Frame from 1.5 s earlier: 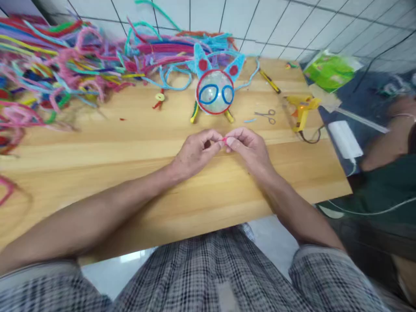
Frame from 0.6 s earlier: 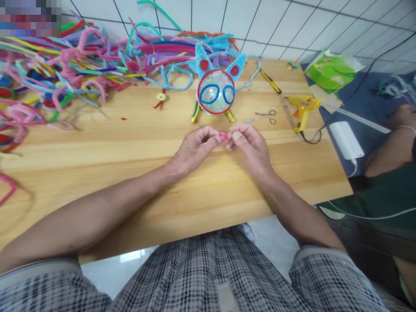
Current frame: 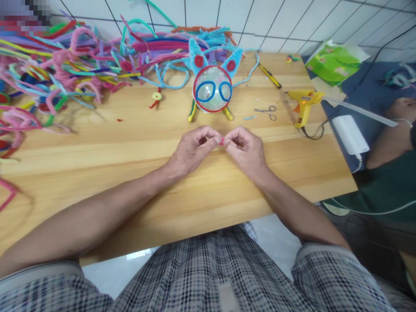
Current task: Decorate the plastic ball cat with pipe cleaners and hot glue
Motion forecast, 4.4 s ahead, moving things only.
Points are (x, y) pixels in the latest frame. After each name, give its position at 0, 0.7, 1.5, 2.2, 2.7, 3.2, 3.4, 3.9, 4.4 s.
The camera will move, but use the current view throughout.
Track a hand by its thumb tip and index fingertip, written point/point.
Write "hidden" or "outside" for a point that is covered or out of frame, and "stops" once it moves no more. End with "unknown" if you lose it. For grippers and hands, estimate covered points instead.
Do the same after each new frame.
small pink pipe cleaner coil: (222, 141) (221, 144) (223, 136) (222, 137) (222, 133) (215, 124) (211, 119) (208, 114) (209, 116)
yellow hot glue gun: (304, 101) (304, 101) (304, 101) (304, 101) (304, 101) (311, 93) (326, 72) (250, 123) (243, 130)
left hand: (222, 139)/(219, 144) (219, 141)/(217, 147) (224, 129)/(219, 141) (229, 138)/(218, 136) (223, 133)/(214, 136) (219, 128)/(211, 128) (212, 124)/(207, 124) (214, 117)/(204, 121) (211, 119)/(206, 123)
right hand: (221, 141)/(226, 145) (221, 142)/(224, 147) (227, 134)/(226, 140) (274, 118)/(279, 117) (299, 118)/(312, 111) (296, 103)/(299, 103) (297, 96)/(296, 91) (244, 141)/(242, 136) (239, 145)/(237, 137)

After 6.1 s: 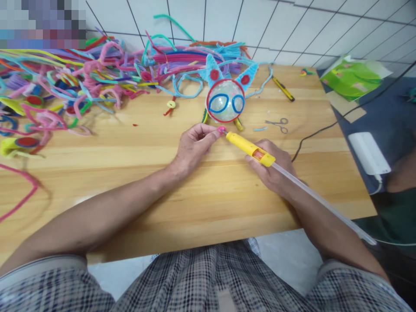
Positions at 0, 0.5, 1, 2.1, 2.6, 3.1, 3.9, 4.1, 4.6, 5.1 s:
small pink pipe cleaner coil: (222, 130) (222, 130) (223, 130) (223, 134) (225, 137) (225, 132) (235, 154) (236, 156) (236, 159) (242, 158)
yellow hot glue gun: (251, 150) (251, 150) (252, 150) hidden (327, 124) (336, 126) stops
left hand: (224, 130)/(219, 135) (223, 131)/(219, 135) (222, 131)/(218, 135) (225, 136)/(218, 139) (228, 139)/(220, 141) (226, 133)/(222, 139) (227, 158)/(227, 162) (228, 160)/(232, 162) (230, 162)/(234, 161) (227, 155)/(234, 149)

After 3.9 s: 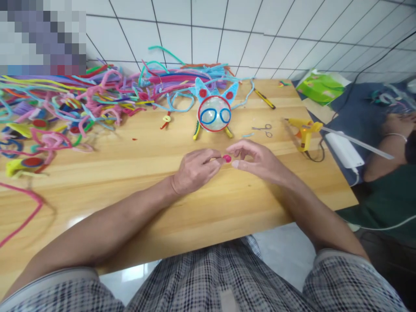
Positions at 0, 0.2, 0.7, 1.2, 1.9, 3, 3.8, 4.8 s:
small pink pipe cleaner coil: (227, 159) (228, 161) (228, 163) (233, 162) (233, 162) (218, 173) stops
left hand: (220, 163)/(220, 166) (221, 164)/(224, 166) (222, 166)/(226, 165) (220, 161)/(225, 155) (214, 147)/(217, 147) (153, 167)/(159, 167) (149, 163)/(150, 163) (114, 144)/(108, 151)
right hand: (228, 163)/(226, 154) (227, 166)/(225, 157) (228, 168)/(227, 163) (230, 165)/(230, 163) (228, 166)/(232, 165) (214, 159)/(227, 165) (225, 156)/(234, 160) (224, 158)/(232, 165)

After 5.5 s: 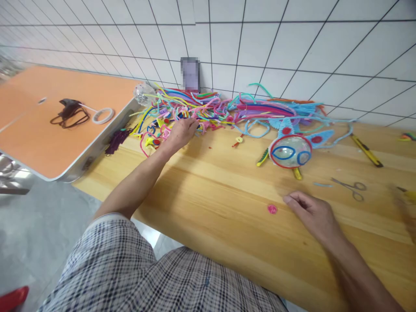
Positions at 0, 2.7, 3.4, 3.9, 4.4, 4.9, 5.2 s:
blue and pale pink pipe cleaner coil: hidden hidden (214, 124) (224, 148) (223, 151) (224, 152) (225, 156)
left hand: (196, 124)/(197, 131) (164, 109)/(161, 111) (216, 128)/(211, 132) (232, 153)/(222, 153) (226, 148)/(220, 153) (224, 154)/(220, 152) (224, 157)/(218, 155)

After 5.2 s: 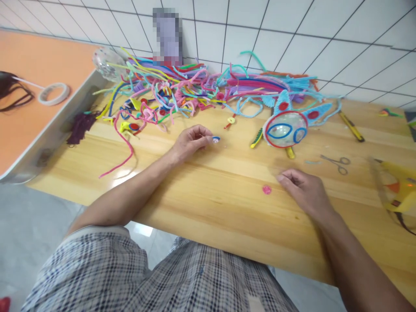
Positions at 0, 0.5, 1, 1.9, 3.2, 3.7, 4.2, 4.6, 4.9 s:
blue and pale pink pipe cleaner coil: (216, 140) (203, 128) (207, 131) hidden (199, 118) stops
left hand: (216, 139)/(209, 138) (197, 123)/(195, 123) (208, 135)/(205, 132) (211, 113)/(215, 112) (196, 75)/(191, 62) (200, 67)/(192, 70) (194, 72)/(194, 69) (222, 82)/(224, 84) (201, 32)/(203, 34)

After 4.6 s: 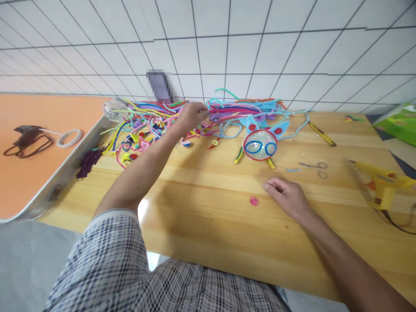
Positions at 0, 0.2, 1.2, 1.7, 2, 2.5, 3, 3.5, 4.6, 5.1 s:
left hand: (204, 113)/(207, 113) (181, 83)/(184, 84) (193, 129)/(195, 123) (191, 129)/(191, 121) (191, 130)/(189, 119) (194, 128)/(193, 121) (197, 129)/(196, 117) (198, 128)/(195, 116) (199, 127)/(195, 113) unknown

